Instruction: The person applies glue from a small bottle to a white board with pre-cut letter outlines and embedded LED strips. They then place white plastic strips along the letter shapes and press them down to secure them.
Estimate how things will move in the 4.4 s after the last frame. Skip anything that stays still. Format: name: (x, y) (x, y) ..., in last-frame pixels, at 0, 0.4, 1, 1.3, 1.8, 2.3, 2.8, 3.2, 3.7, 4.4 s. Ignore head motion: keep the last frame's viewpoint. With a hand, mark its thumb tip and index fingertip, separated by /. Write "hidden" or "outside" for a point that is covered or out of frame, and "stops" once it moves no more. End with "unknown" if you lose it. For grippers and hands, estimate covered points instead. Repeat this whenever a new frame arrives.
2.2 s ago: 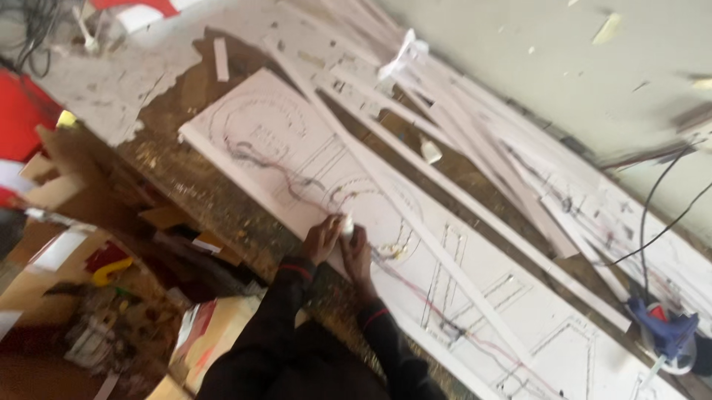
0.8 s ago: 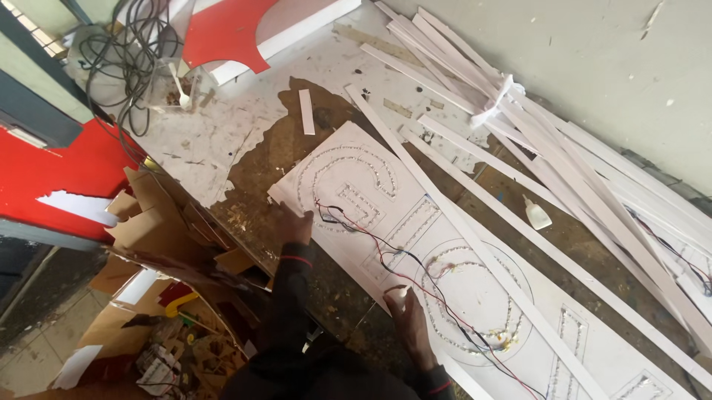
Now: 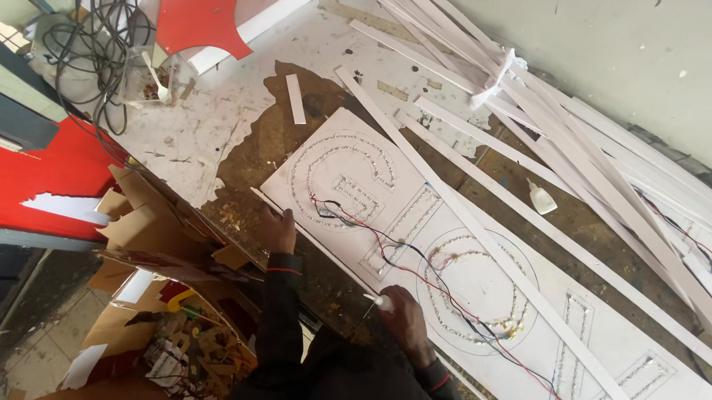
small white glue bottle: (382, 302) (384, 298) (386, 295) (385, 295) (383, 286) (316, 182) (296, 174) (283, 175) (282, 176) (278, 171)
long white plastic strip: (439, 353) (441, 353) (442, 353) (442, 352) (446, 354) (424, 331) (397, 314) (390, 311) (382, 306) (361, 288)
left hand: (287, 212)/(271, 204) (284, 205)/(277, 203) (261, 197)/(257, 184) (267, 192)/(255, 184) (266, 194)/(254, 187) (265, 190)/(252, 182) (259, 190)/(251, 181) (260, 191)/(253, 184) (261, 190)/(253, 183) (260, 196)/(254, 191)
right hand: (378, 307)/(381, 303) (379, 296)/(384, 301) (381, 298)/(382, 295) (381, 298)/(382, 294) (374, 286)/(378, 288) (310, 191)/(314, 184) (280, 176)/(295, 172) (274, 176)/(287, 173) (273, 179)/(286, 173) (270, 174)/(279, 166)

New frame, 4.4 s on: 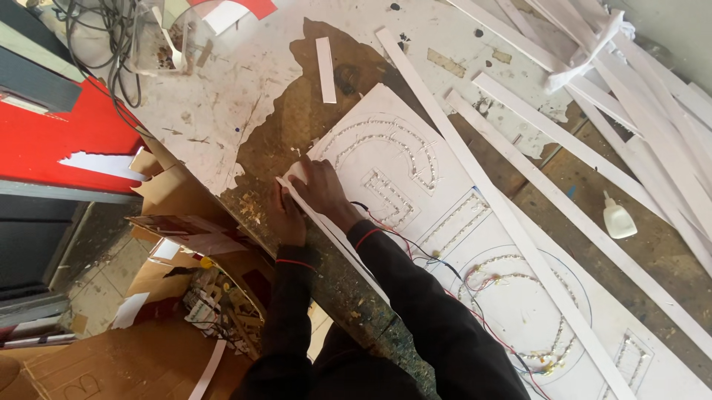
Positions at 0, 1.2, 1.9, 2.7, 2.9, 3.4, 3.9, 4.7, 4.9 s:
small white glue bottle: (298, 173) (298, 172) (373, 169) (606, 232) (613, 248) (596, 320) (659, 387) outside outside
long white plastic strip: (385, 298) (377, 290) (407, 313) (461, 357) (459, 356) (453, 358) (455, 381) stops
left hand: (281, 190)/(275, 181) (280, 188)/(274, 180) (285, 190)/(275, 179) (287, 192)/(275, 182) (289, 193)/(276, 183) (288, 198)/(276, 188) (558, 392)/(596, 392) outside outside
right hand: (289, 177)/(300, 168) (289, 177)/(298, 164) (377, 157)/(372, 161) (623, 226)/(620, 206) (639, 245)/(626, 224) (576, 305)/(588, 306) (631, 364)/(643, 367) outside outside

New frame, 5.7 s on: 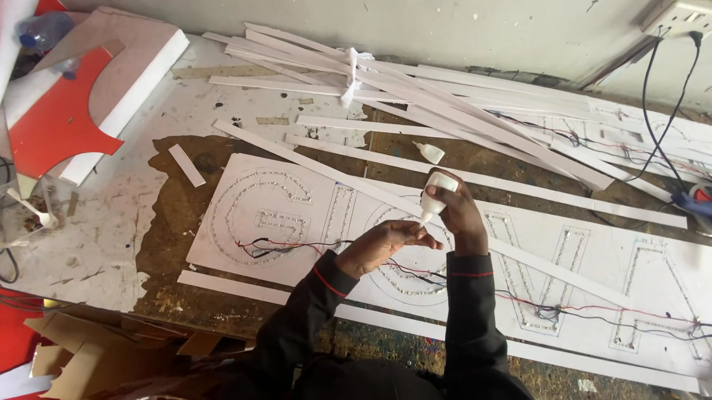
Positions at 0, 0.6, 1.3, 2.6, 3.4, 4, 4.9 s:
small white glue bottle: (437, 193) (442, 226) (495, 267) (519, 308) (509, 303) (511, 280) (473, 194)
left hand: (423, 227)/(423, 239) (421, 248)/(412, 252) (467, 248)/(454, 237) (545, 297)/(549, 310) (528, 281)/(528, 301) (504, 283)/(495, 261) (442, 166)/(428, 167)
right hand: (426, 193)/(428, 189) (434, 214)/(437, 222) (508, 254)/(493, 268) (509, 293)/(500, 310) (497, 301)/(487, 297) (517, 283)/(511, 282) (468, 195)/(477, 188)

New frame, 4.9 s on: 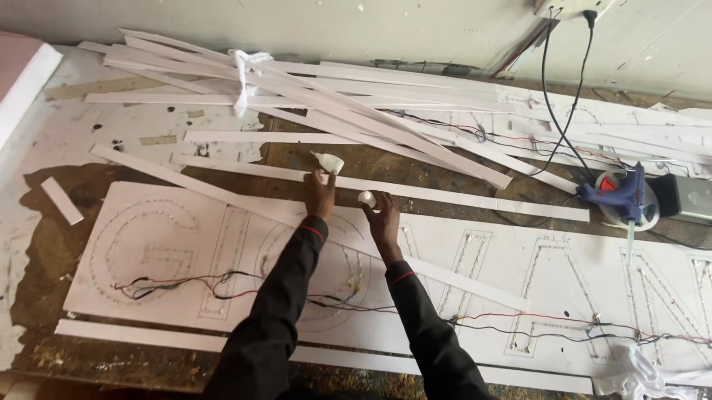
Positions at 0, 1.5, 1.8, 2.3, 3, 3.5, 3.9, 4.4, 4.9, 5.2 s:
small white glue bottle: (328, 162) (380, 337) (380, 351) (383, 353) (503, 372) outside outside outside outside outside
left hand: (336, 171)/(326, 172) (377, 327)/(379, 302) (379, 340)/(379, 313) (378, 329)/(375, 300) (478, 352)/(468, 333) outside/(558, 382) (544, 398)/(531, 373) outside outside/(463, 398) outside/(465, 398)
right hand: (360, 202)/(370, 193) (388, 334)/(387, 318) (388, 344)/(384, 330) (392, 351)/(392, 331) (490, 365)/(485, 342) outside/(560, 381) outside outside outside outside

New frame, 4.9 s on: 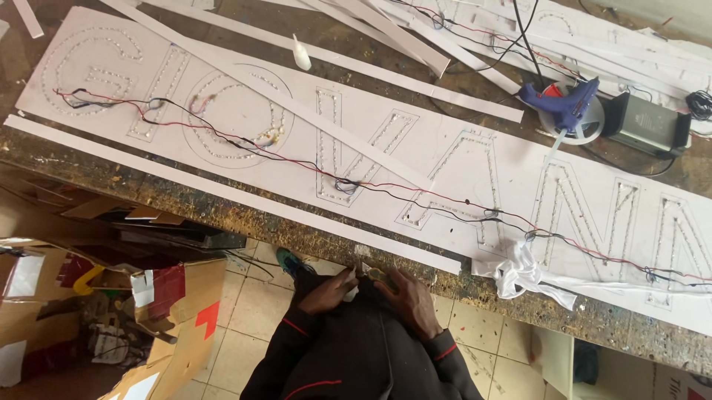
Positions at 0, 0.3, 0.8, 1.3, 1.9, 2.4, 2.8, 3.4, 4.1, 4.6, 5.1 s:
small white glue bottle: (350, 288) (350, 289) (350, 289) (353, 282) (350, 289) (352, 280) (347, 277) (350, 277) (353, 287) (319, 268) (302, 270)
yellow utility knife: (378, 277) (374, 283) (372, 283) (368, 283) (370, 283) (371, 284) (365, 285) (367, 280) (371, 281) (356, 252) (332, 256)
left hand: (358, 279)/(354, 266) (357, 277)/(355, 267) (357, 278)/(357, 270) (359, 278)/(356, 283) (357, 281)/(357, 271) (354, 281)/(354, 284) (350, 272)/(348, 282) (353, 272)/(352, 284) (331, 298)/(335, 312) (331, 269)/(330, 265) (312, 264)/(314, 272)
right hand: (376, 285)/(379, 266) (370, 289)/(379, 280) (366, 288)/(372, 275) (361, 285)/(372, 281) (360, 285)/(382, 295) (355, 284)/(370, 287) (354, 282)/(369, 298) (354, 276)/(372, 297) (359, 269)/(373, 294) (358, 262)/(362, 249) (321, 253)/(340, 258)

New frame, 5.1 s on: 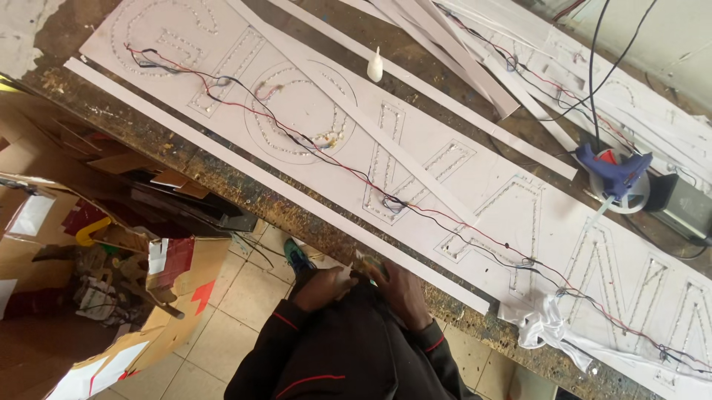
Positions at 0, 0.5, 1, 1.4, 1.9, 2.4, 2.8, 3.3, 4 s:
small white glue bottle: (343, 277) (346, 274) (347, 279) (346, 277) (321, 261) (282, 174) (218, 121) (186, 87) (174, 110)
long white plastic strip: (278, 187) (278, 187) (278, 187) (278, 187) (278, 187) (278, 187) (278, 187) (284, 195) (247, 155)
yellow utility knife: (370, 268) (369, 275) (368, 273) (368, 269) (370, 250) (379, 241) (379, 241) hidden hidden
left hand: (355, 274)/(353, 282) (357, 274)/(352, 280) (356, 262)/(351, 282) (355, 264)/(349, 281) (338, 240)/(335, 256) (286, 167)/(286, 149) (177, 111)/(177, 109) (137, 90)/(100, 84) (110, 64)/(80, 54)
right hand: (368, 266)/(382, 273) (360, 276)/(371, 273) (357, 268)/(374, 276) (358, 267)/(373, 275) (362, 266)/(374, 252) (283, 191)/(287, 179) (207, 122)/(222, 117) (173, 91)/(189, 88) (167, 111)/(176, 106)

